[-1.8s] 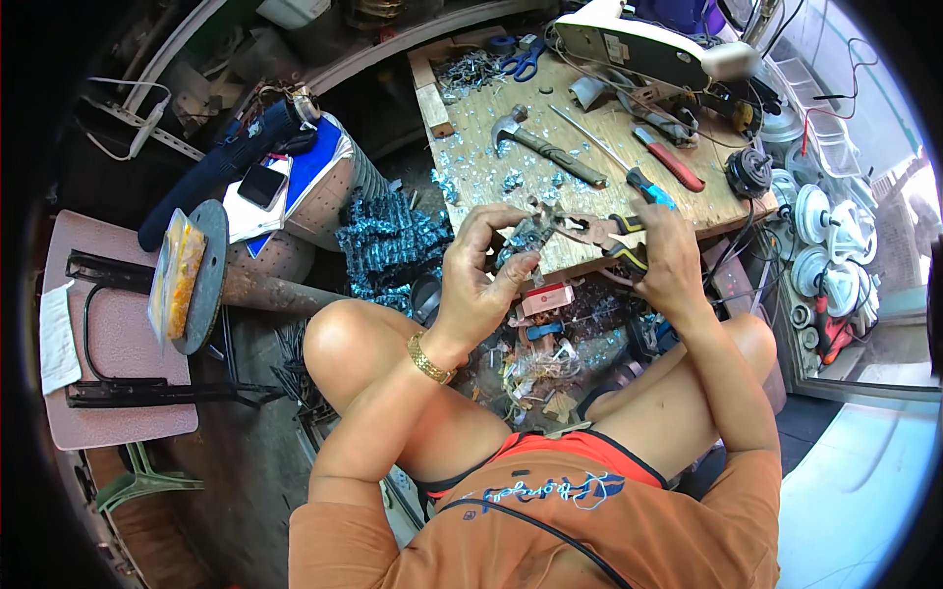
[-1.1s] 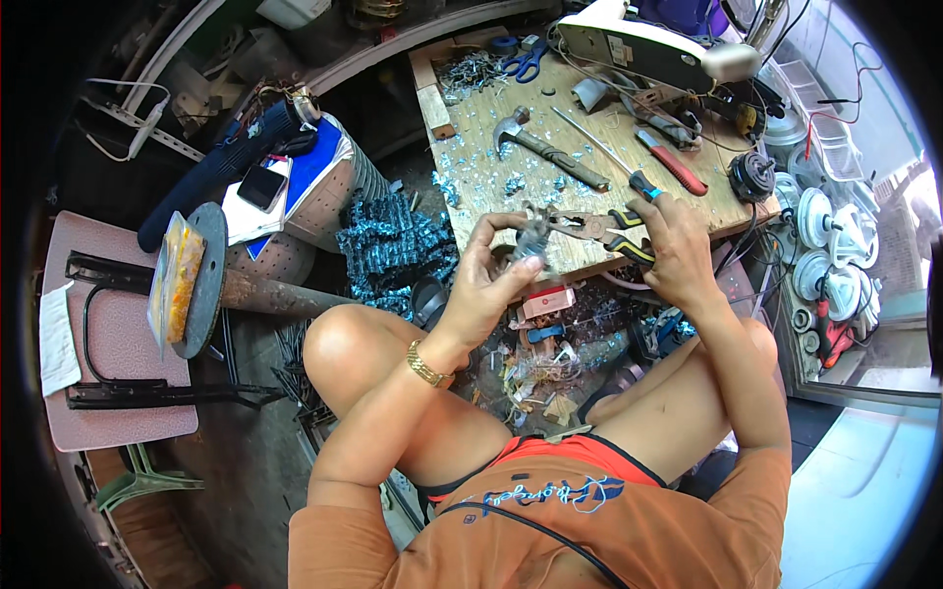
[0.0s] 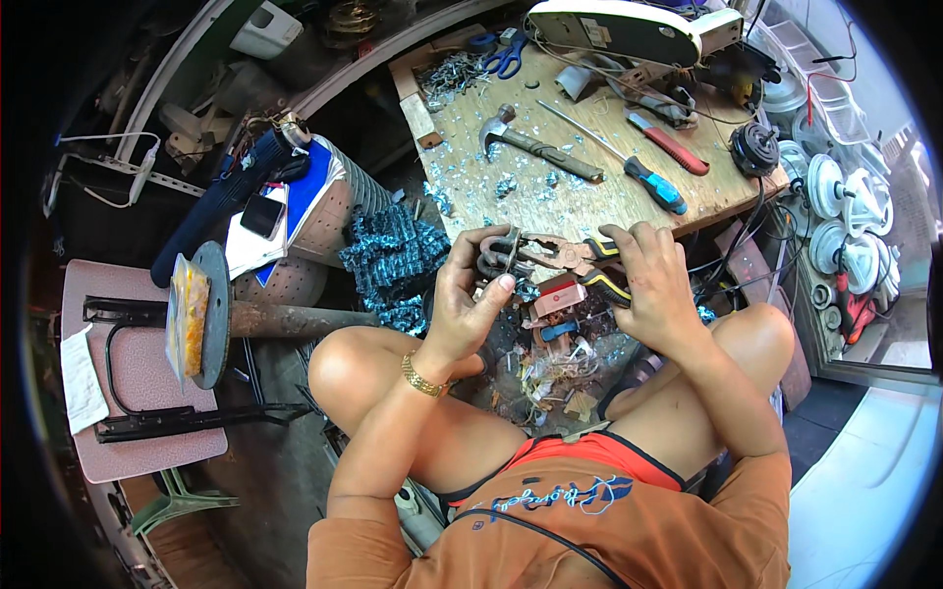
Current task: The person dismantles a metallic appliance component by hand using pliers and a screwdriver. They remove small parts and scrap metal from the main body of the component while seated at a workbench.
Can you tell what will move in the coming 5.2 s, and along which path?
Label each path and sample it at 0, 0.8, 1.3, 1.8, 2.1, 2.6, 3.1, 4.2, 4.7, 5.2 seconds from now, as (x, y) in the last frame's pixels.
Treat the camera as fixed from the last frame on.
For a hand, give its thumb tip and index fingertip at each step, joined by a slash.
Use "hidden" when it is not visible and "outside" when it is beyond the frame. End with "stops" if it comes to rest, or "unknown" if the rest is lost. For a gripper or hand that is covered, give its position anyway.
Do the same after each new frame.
pliers with yellow and black handles: (578, 258) (555, 273) (533, 310) (498, 306) (494, 303) (506, 294) (542, 241) (549, 325) (559, 336) (546, 300)
metal component with tubes and shredded fins: (504, 259) (488, 271) (472, 320) (472, 315) (472, 313) (470, 314) (468, 315) (465, 350) (470, 361) (466, 337)
left hand: (513, 278)/(505, 233) (509, 283)/(492, 255) (446, 317)/(484, 319) (453, 311)/(463, 315) (453, 309)/(463, 316) (450, 311)/(459, 314) (449, 310)/(459, 314) (440, 316)/(459, 343) (450, 332)/(469, 346) (444, 322)/(462, 329)
right hand: (624, 299)/(610, 232) (597, 312)/(586, 260) (563, 346)/(552, 312) (524, 333)/(519, 304) (517, 332)/(514, 300) (523, 330)/(521, 298) (530, 293)/(533, 264) (596, 320)/(580, 307) (600, 330)/(591, 322) (591, 316)/(570, 300)

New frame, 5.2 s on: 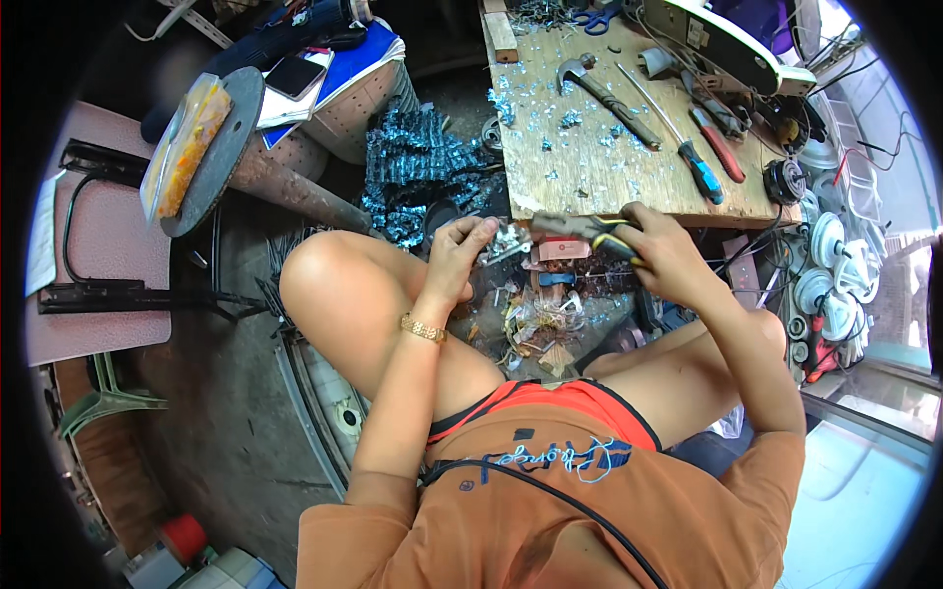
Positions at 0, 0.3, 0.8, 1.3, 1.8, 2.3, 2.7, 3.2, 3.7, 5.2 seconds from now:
pliers with yellow and black handles: (594, 231) (583, 218) (559, 229) (571, 203) (614, 210) (583, 234) (607, 224) (593, 211) (576, 216) (570, 226)
metal component with tubes and shredded fins: (505, 243) (495, 229) (500, 228) (501, 229) (505, 228) (507, 246) (507, 223) (505, 218) (512, 217) (516, 217)
left hand: (490, 220)/(500, 236) (483, 219)/(487, 227) (494, 212)/(491, 220) (494, 218)/(487, 225) (496, 215)/(491, 223) (489, 234)/(498, 236) (492, 228)/(504, 215) (485, 222)/(500, 201) (509, 228)/(510, 203) (510, 229)/(510, 206)
right hand: (632, 260)/(618, 237) (605, 265)/(602, 235) (598, 263)/(588, 238) (598, 257)/(594, 225) (596, 262)/(597, 226) (569, 283)/(574, 261) (606, 276)/(612, 240) (628, 240)/(614, 219) (611, 232)/(606, 222) (617, 264)/(602, 212)

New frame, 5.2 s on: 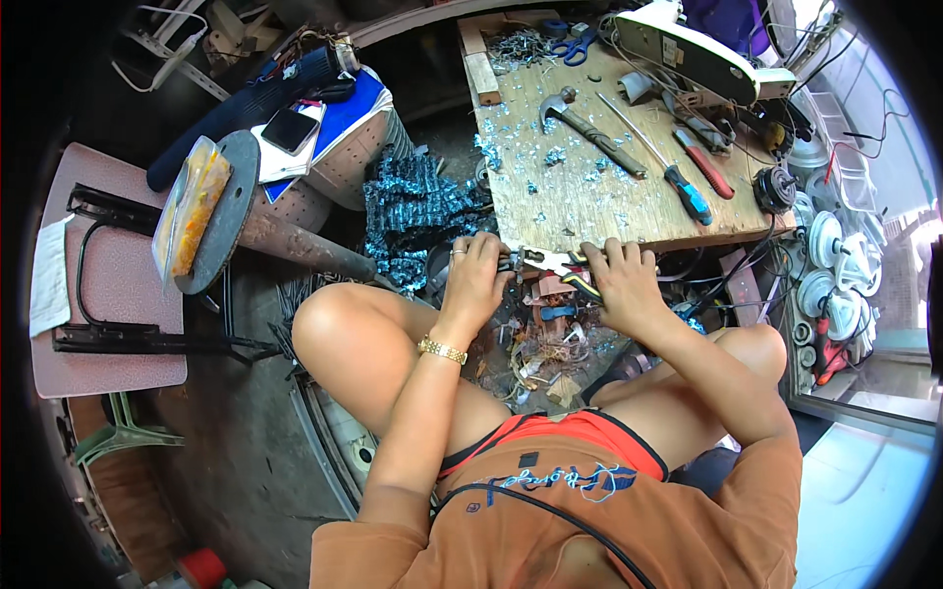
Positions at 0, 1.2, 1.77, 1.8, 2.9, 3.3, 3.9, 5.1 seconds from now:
pliers with yellow and black handles: (563, 265) (561, 289) (576, 286) (577, 287) (586, 302) (614, 305) (581, 305) (560, 348)
metal component with tubes and shredded fins: (510, 262) (500, 274) (511, 281) (512, 280) (534, 309) (544, 331) (519, 312) (512, 309)
left hand: (506, 274)/(503, 252) (512, 282)/(491, 262) (524, 282)/(516, 264) (523, 282)/(516, 266) (513, 298)/(517, 282) (532, 321)/(552, 312) (503, 306)/(503, 309) (520, 327)/(469, 276)
right hand: (611, 298)/(592, 249) (585, 326)/(581, 280) (595, 314)/(595, 262) (592, 316)/(594, 266) (602, 329)/(600, 284) (638, 294)/(624, 277) (621, 331)/(612, 282) (575, 432)/(558, 382)

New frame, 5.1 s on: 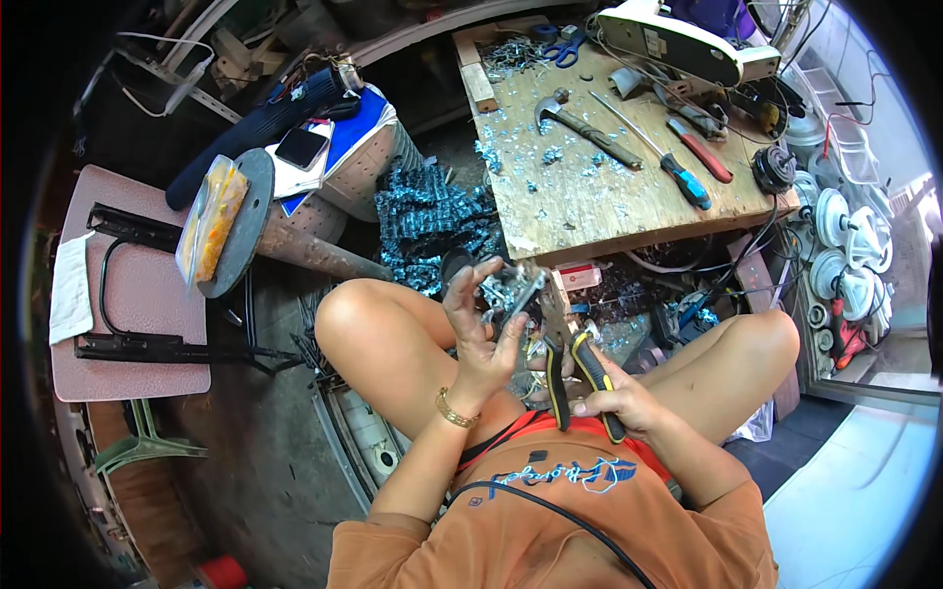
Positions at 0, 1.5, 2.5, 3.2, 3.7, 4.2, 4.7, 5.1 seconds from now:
pliers with yellow and black handles: (560, 333) (572, 359) (587, 338) (565, 289) (549, 280) (550, 272) (576, 226) (578, 237)
metal component with tubes and shredded fins: (510, 296) (519, 348) (542, 320) (507, 283) (511, 285) (510, 284) (509, 282) (496, 283)
left hand: (521, 315)/(466, 266) (548, 359)/(533, 323) (552, 331)/(538, 300) (514, 291)/(494, 271) (521, 289)/(498, 271) (521, 287)/(499, 268) (518, 295)/(500, 272) (509, 290)/(493, 279)
right hand: (579, 415)/(561, 367) (586, 411)/(572, 385) (618, 402)/(591, 373) (586, 336)/(585, 308) (580, 302)/(573, 281) (571, 295)/(566, 269) (566, 274)/(566, 245) (574, 285)/(578, 255)

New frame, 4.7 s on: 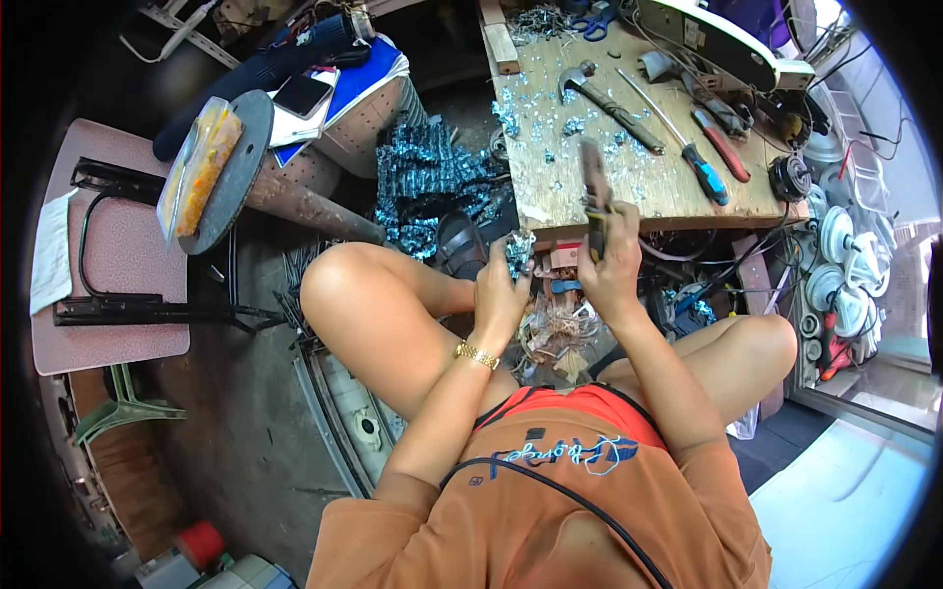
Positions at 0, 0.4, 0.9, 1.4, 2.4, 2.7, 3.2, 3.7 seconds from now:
pliers with yellow and black handles: (598, 203) (598, 214) (579, 264) (582, 279) (605, 279) (613, 275) (590, 291) (564, 336)
metal component with tubes and shredded fins: (519, 252) (505, 252) (511, 261) (515, 264) (531, 265) (545, 251) (526, 253) (518, 268)
left hand: (527, 267)/(510, 241) (519, 261)/(502, 247) (492, 256)/(517, 263) (518, 264)/(517, 268) (539, 295)/(533, 249) (529, 299)/(543, 273) (476, 258)/(523, 241) (481, 240)/(532, 255)
right hand: (582, 251)/(586, 221) (589, 263)/(596, 233) (601, 314)/(598, 280) (619, 312)/(610, 285) (636, 319)/(628, 264) (636, 316)/(631, 262) (606, 339)/(611, 283) (580, 383)/(576, 323)

